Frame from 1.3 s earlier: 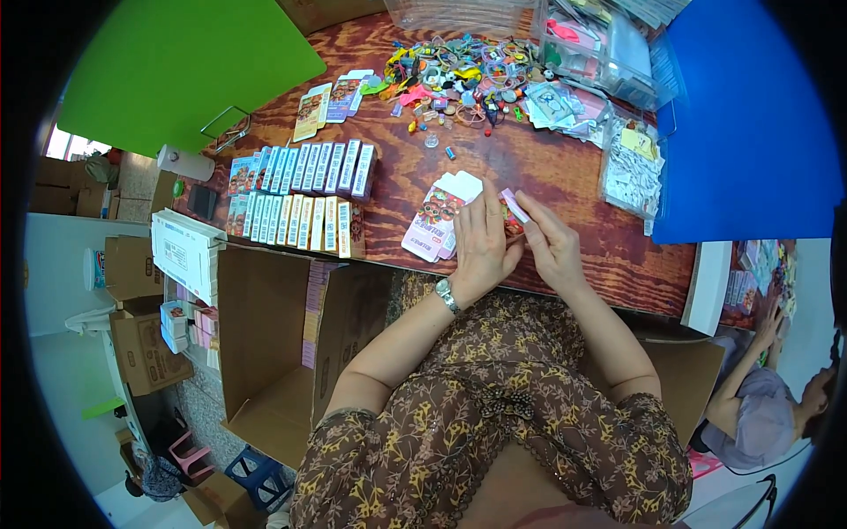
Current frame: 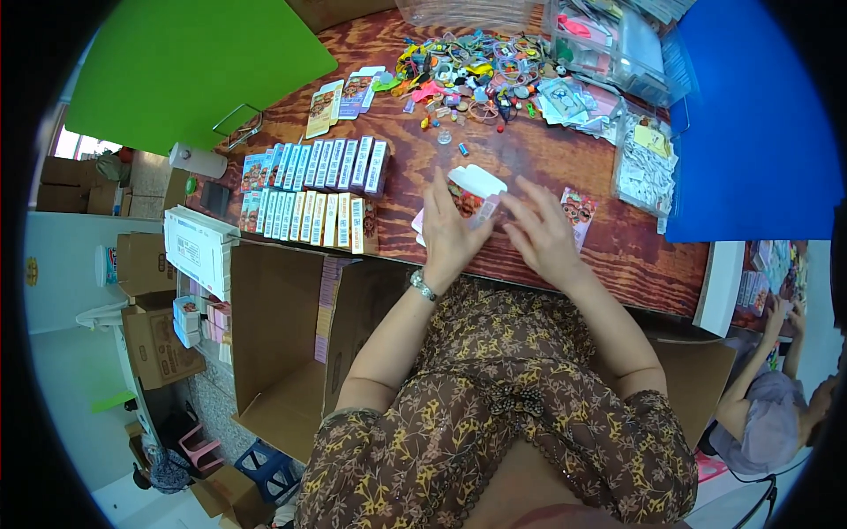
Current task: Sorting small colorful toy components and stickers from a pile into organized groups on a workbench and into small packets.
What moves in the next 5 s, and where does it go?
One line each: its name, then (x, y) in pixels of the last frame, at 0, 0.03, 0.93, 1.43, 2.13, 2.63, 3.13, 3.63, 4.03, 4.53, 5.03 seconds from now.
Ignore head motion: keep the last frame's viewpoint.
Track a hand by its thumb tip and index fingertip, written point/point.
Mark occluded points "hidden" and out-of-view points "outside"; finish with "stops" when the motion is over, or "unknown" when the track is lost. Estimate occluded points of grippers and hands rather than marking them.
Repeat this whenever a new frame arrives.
pink printed flat carton: (470, 201) (474, 199) (503, 215) (506, 225) (509, 225) (547, 209) (561, 200) stops
pink printed flat carton: hidden hidden (442, 208) (442, 208) (442, 208) (467, 197) (484, 195) (508, 215) (501, 217) (498, 215) (541, 206)
pink printed flat carton: hidden hidden hidden hidden hidden hidden hidden (450, 202) (450, 202) (450, 202) (470, 190)
left hand: (486, 217)/(438, 166) (490, 217)/(440, 166) (516, 230)/(484, 177) (509, 238)/(486, 184) (511, 230)/(483, 174) (479, 227)/(440, 174) (496, 218)/(464, 178) (508, 234)/(497, 195) (511, 237)/(478, 178) (506, 230)/(477, 173) (490, 216)/(447, 167)
right hand: (514, 223)/(513, 189) (512, 224)/(509, 192) (523, 215)/(519, 198) (523, 226)/(511, 210) (519, 233)/(521, 195) (568, 187)/(571, 158) (503, 225)/(501, 201) (536, 204)/(528, 191) (520, 215)/(518, 204) (518, 229)/(525, 188) (568, 189)/(572, 165)

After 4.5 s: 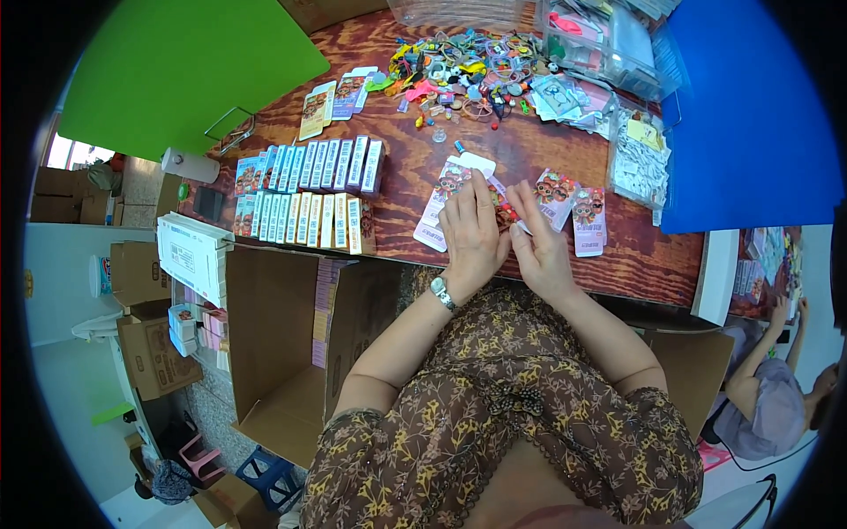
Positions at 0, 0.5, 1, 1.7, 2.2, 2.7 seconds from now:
pink printed flat carton: (499, 210) (539, 201) (537, 186) stops
pink printed flat carton: (443, 201) (467, 188) (473, 186) (492, 210) (493, 206) (517, 194)
left hand: (503, 226)/(474, 170) (487, 213)/(443, 165) (486, 210)/(450, 168) (491, 233)/(486, 185) (489, 229)/(475, 176) (494, 222)/(457, 167)
right hand: (516, 225)/(522, 184) (564, 184)/(567, 160) (503, 208)/(500, 181) (511, 205)/(507, 193) (515, 214)/(510, 189) (549, 184)/(553, 164)

